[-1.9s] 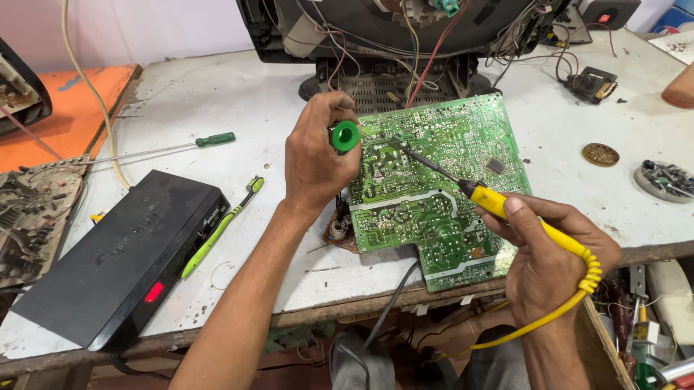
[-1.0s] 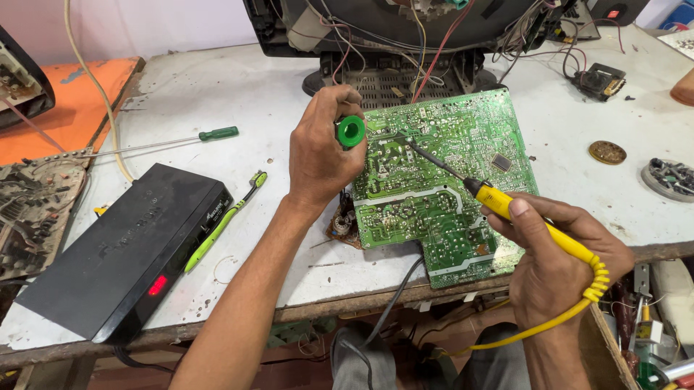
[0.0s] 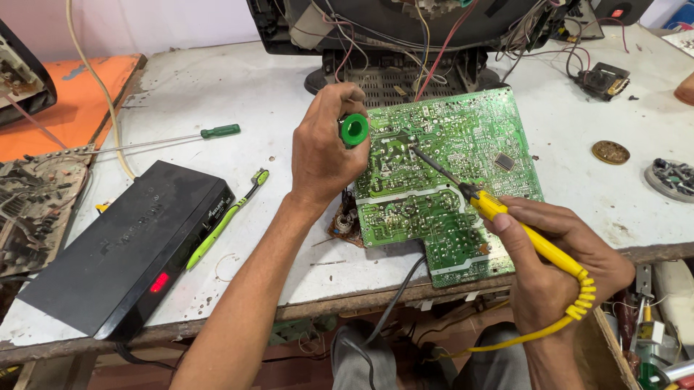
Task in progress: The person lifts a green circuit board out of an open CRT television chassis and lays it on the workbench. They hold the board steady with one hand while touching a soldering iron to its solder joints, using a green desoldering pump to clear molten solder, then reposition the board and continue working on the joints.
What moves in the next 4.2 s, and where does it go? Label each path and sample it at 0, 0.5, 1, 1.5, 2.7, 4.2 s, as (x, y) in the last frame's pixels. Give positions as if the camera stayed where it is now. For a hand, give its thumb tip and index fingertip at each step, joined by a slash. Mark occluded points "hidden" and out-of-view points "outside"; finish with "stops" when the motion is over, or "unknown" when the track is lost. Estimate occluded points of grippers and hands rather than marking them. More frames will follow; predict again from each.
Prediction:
yellow soldering iron: (491, 207) (493, 206) (492, 206) (479, 213) (470, 219) (466, 220)
right hand: (503, 210)/(510, 211) (508, 214)/(515, 208) (502, 214)/(508, 216) (483, 224)/(494, 219) (472, 233)/(480, 232) (474, 239)/(480, 238)

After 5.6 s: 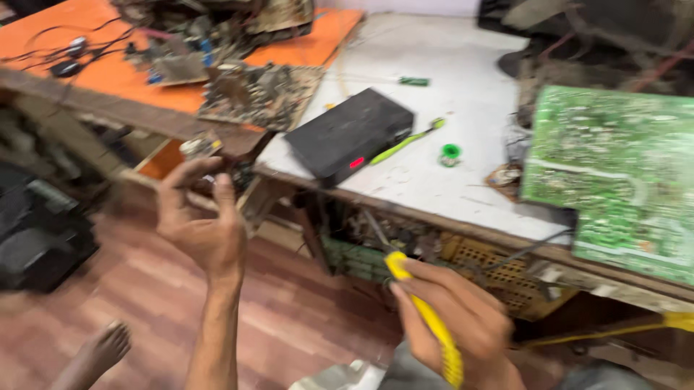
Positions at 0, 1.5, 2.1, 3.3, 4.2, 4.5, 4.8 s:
large green circuit board: (620, 173) (642, 180) (633, 175) outside (634, 212) (624, 210) (619, 207)
yellow soldering iron: (401, 271) (295, 219) stops
small brown circuit board: (504, 179) (504, 179) (504, 179) (504, 179) (504, 179) (504, 179) (546, 189)
left hand: (231, 171)/(210, 158) (512, 154)/(513, 123) (502, 145)/(511, 119) (550, 146)/(572, 143) (529, 160)/(520, 158) (545, 162)/(531, 163) (540, 144)/(521, 150)
right hand: (405, 291)/(412, 284) outside outside outside outside (671, 243)/(693, 207) (665, 215)/(669, 196)

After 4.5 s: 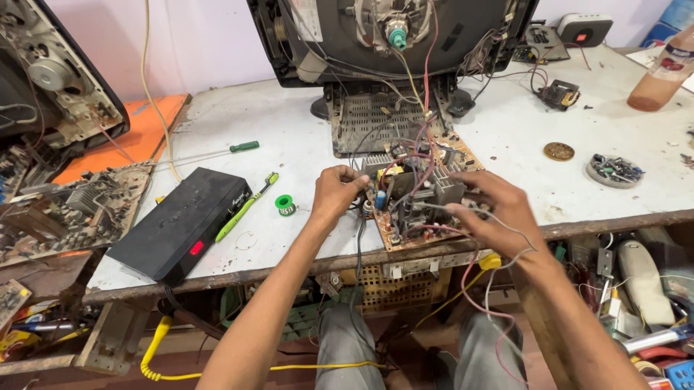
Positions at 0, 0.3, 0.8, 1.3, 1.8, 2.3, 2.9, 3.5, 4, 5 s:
large green circuit board: (427, 195) (421, 195) (422, 195) (427, 198) (432, 195) (448, 220) stops
small brown circuit board: (368, 207) (362, 203) (349, 191) (325, 195) (381, 126) (289, 195) (290, 175) (292, 155) (308, 204) (299, 169)
red anode cable with grey wire: (477, 298) (477, 298) (477, 298) (477, 298) (477, 298) (451, 322) (398, 304) (412, 185) (411, 182) (397, 307)
left hand: (366, 178)/(360, 182) (356, 166)/(347, 175) (330, 167)/(323, 171) (307, 167)/(306, 171) (337, 117)/(343, 124) (295, 180)/(299, 176) (291, 110)/(287, 108) (294, 127)/(286, 126) (299, 186)/(301, 179) (293, 156)/(293, 149)
right hand: (453, 211)/(454, 180) (443, 192)/(439, 178) (457, 189)/(453, 174) (468, 190)/(459, 174) (468, 193)/(460, 171) (416, 318)/(398, 286) (407, 334)/(349, 286) (399, 151)/(394, 134) (397, 139)/(385, 131) (446, 310)/(439, 311)

